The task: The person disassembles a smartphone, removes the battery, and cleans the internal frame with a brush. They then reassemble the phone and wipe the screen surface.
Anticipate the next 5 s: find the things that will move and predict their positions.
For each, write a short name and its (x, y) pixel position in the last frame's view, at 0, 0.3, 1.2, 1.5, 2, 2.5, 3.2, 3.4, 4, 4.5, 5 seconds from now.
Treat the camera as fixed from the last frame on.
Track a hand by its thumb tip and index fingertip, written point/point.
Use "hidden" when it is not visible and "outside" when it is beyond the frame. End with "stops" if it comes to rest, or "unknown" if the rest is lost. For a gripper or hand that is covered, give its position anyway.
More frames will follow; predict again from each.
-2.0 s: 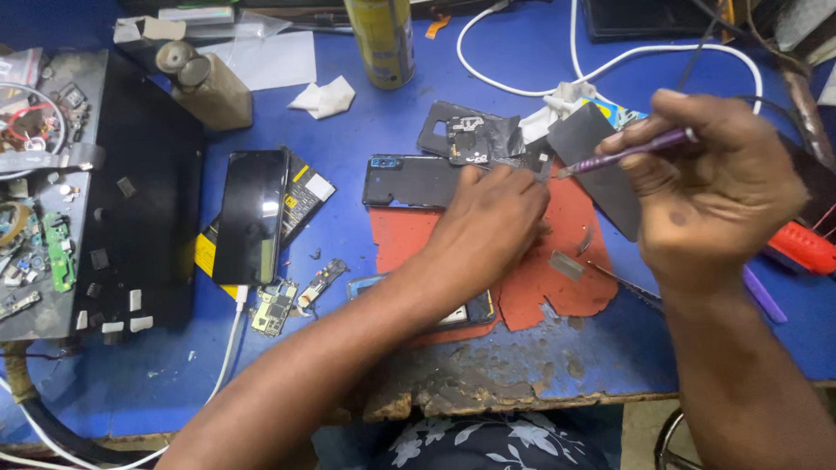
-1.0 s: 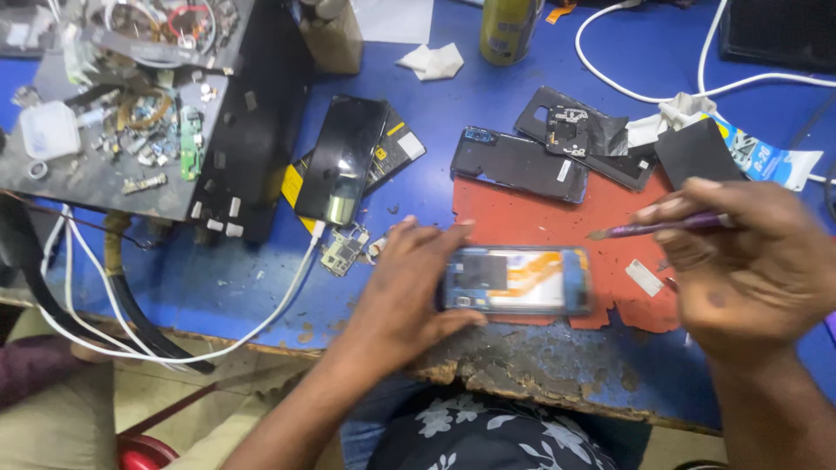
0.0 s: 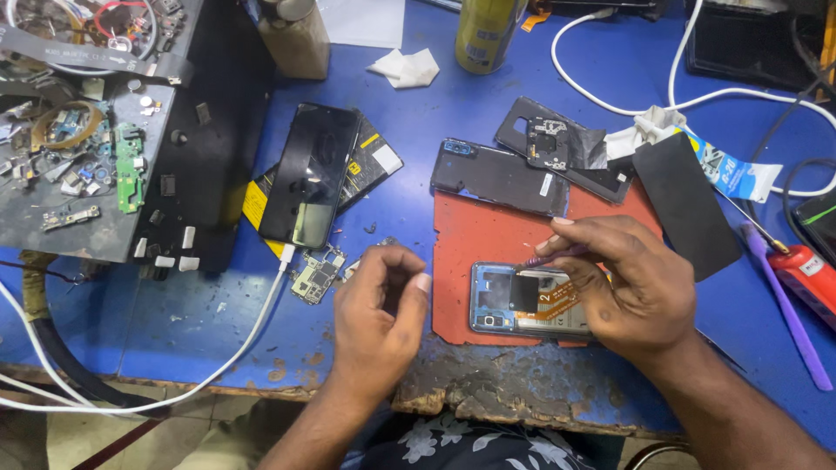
purple precision screwdriver: (555, 255) (548, 257) (527, 268) (521, 257) (529, 266) (535, 261) (531, 258) (532, 255) (532, 260) (546, 259) (578, 273)
left hand: (424, 277)/(415, 268) (427, 279)/(408, 284) (482, 219)/(471, 203) (495, 215)/(480, 210) (466, 170)/(475, 203) (485, 203)/(483, 213) (496, 193)/(491, 210) (505, 245)/(499, 230) (502, 257)/(503, 246) (508, 277)/(514, 259) (517, 268)/(516, 261)
right hand: (563, 254)/(560, 220) (556, 251)/(557, 218) (562, 262)/(524, 252) (568, 254)/(520, 235) (561, 271)/(526, 251) (559, 264)/(530, 236) (551, 264)/(528, 242) (559, 258)/(536, 236) (569, 269)/(528, 237) (567, 254)/(559, 215) (589, 269)/(594, 236)

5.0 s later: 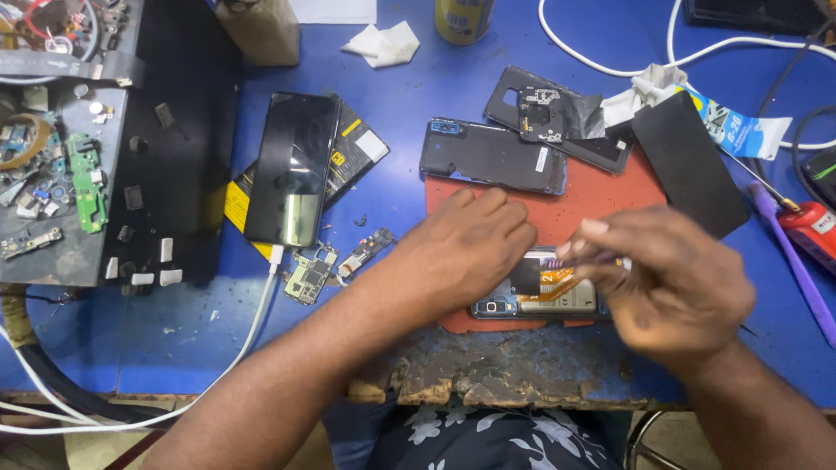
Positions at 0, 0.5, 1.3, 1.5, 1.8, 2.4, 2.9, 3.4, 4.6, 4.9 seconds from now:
purple precision screwdriver: (575, 261) (544, 277) hidden hidden hidden (525, 282) (531, 285) hidden (536, 277) (566, 278)
opened blue smartphone with orange flex cables: (539, 286) (531, 290) (522, 299) (514, 299) (515, 301) (531, 293) (527, 294) (519, 286) (532, 288) (542, 293)
left hand: (510, 257)/(509, 250) (513, 259)/(504, 249) (508, 262)/(509, 253) (511, 264)/(508, 254) (515, 262)/(510, 252) (499, 237)/(497, 220) (487, 238)/(494, 232) (494, 255)/(491, 247) (495, 270)/(492, 262) (509, 295)/(520, 280)
right hand: (586, 255)/(590, 222) (552, 285)/(555, 256) (548, 296)/(524, 278) (560, 297)/(528, 283) (562, 290)/(523, 277) (568, 290)/(534, 270) (555, 283)/(533, 258) (562, 291)/(534, 280) (567, 284)/(551, 253) (573, 272)/(579, 242)

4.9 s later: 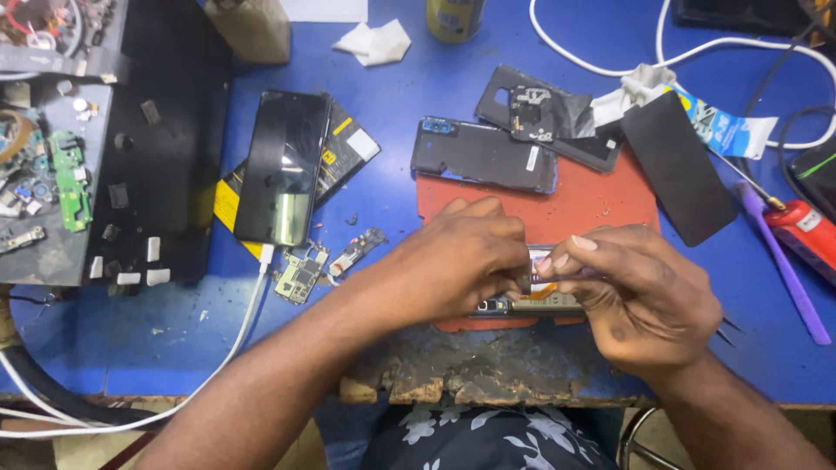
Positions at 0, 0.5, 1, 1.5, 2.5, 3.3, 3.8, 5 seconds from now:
purple precision screwdriver: (562, 274) (811, 164) (796, 179) (559, 288) hidden hidden hidden hidden
left hand: (505, 291)/(516, 276) (590, 210)/(591, 204) (622, 215)/(621, 207) (482, 213)/(500, 200) (475, 208)/(488, 196) (481, 216)/(489, 210) (486, 240)/(488, 240) (482, 255)/(490, 249)
right hand: (569, 269)/(576, 238) (803, 165)/outside (786, 172)/outside (570, 287)/(585, 250) (557, 309)/(542, 318) (571, 314)/(537, 308) (570, 312)/(532, 302) (547, 316)/(534, 306)

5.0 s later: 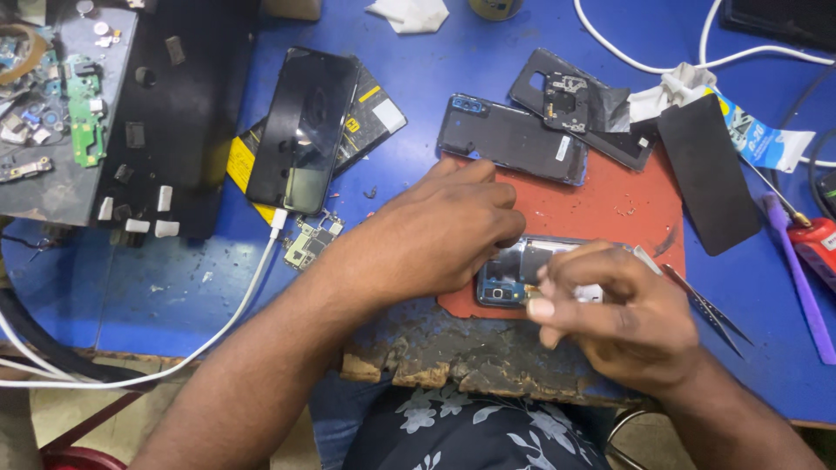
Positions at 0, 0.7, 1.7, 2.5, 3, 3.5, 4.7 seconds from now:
purple precision screwdriver: hidden (591, 271) (487, 308) (478, 293) hidden hidden (539, 248)
opened blue smartphone with orange flex cables: (532, 273) (544, 273) (542, 257) (514, 255) (559, 253) (567, 256) (538, 272)
left hand: (486, 247)/(494, 242) (514, 268)/(511, 261) (473, 233)/(473, 230) (463, 233)/(473, 225) (478, 231)/(477, 231) (476, 239)/(473, 234) (479, 226)/(472, 222)
right hand: (548, 315)/(540, 303) (609, 264)/(633, 237) (498, 328)/(483, 328) (526, 302)/(483, 300) (538, 315)/(486, 312) (529, 303)/(486, 289) (559, 236)/(563, 209)

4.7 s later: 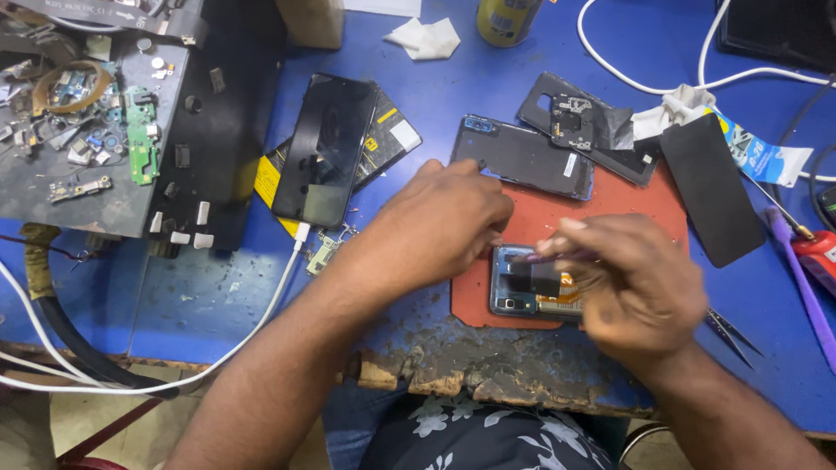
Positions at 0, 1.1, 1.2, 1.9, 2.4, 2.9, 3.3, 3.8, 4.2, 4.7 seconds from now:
purple precision screwdriver: (549, 257) (498, 261) (503, 259) (506, 256) (503, 261) (518, 252) (536, 239) (519, 237) (505, 249) (513, 239)
opened blue smartphone with orange flex cables: (549, 285) (531, 289) (524, 294) (528, 290) (530, 288) (532, 287) (547, 285) (536, 284) stops
left hand: (490, 238)/(484, 235) (484, 251)/(483, 247) (485, 252)/(484, 247) (486, 250)/(485, 241) (486, 248)/(483, 238) (482, 247)/(478, 244) (489, 258)/(482, 245) (487, 255)/(479, 248) (489, 260)/(478, 245) (483, 251)/(476, 241)
right hand: (568, 246)/(570, 220) (544, 266)/(499, 248) (547, 263)/(501, 240) (529, 262)/(507, 240) (552, 265)/(507, 238) (553, 256)/(526, 220) (549, 233)/(548, 193) (542, 223)/(529, 195) (535, 244)/(506, 225) (532, 244)/(507, 212)

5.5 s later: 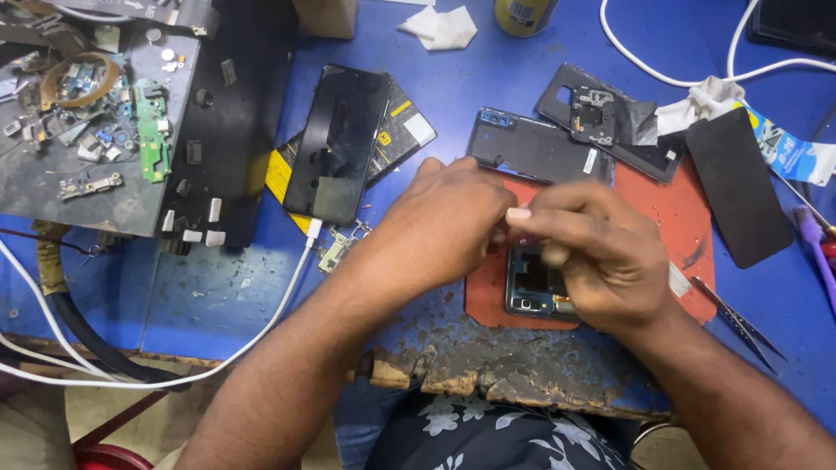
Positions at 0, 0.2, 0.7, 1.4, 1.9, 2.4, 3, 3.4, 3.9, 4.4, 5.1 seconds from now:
purple precision screwdriver: (526, 239) (534, 233) (526, 240) (553, 235) (536, 250) (535, 255) (529, 263) (541, 259) (627, 232) (711, 204) (612, 257)
opened blue smartphone with orange flex cables: (549, 285) (551, 284) (549, 284) (561, 284) (552, 285) (546, 289) (547, 291) (553, 288) (577, 285) (593, 282) (590, 287)
left hand: (490, 237)/(490, 239) (489, 233)/(492, 241) (490, 235)/(492, 240) (500, 245)/(495, 237) (500, 246)/(495, 240) (498, 242)/(495, 234) (498, 244)/(493, 238) (496, 245)/(494, 239) (516, 262)/(510, 259) (512, 260)/(515, 249) (510, 259)/(511, 255)
right hand: (552, 240)/(524, 223) (553, 228)/(527, 209) (555, 242)/(526, 219) (564, 228)/(561, 188) (556, 238)/(548, 208) (555, 254)/(543, 225) (563, 269)/(533, 240) (577, 265)/(555, 229) (618, 226)/(641, 192) (700, 198)/(759, 169) (626, 281)/(611, 231)

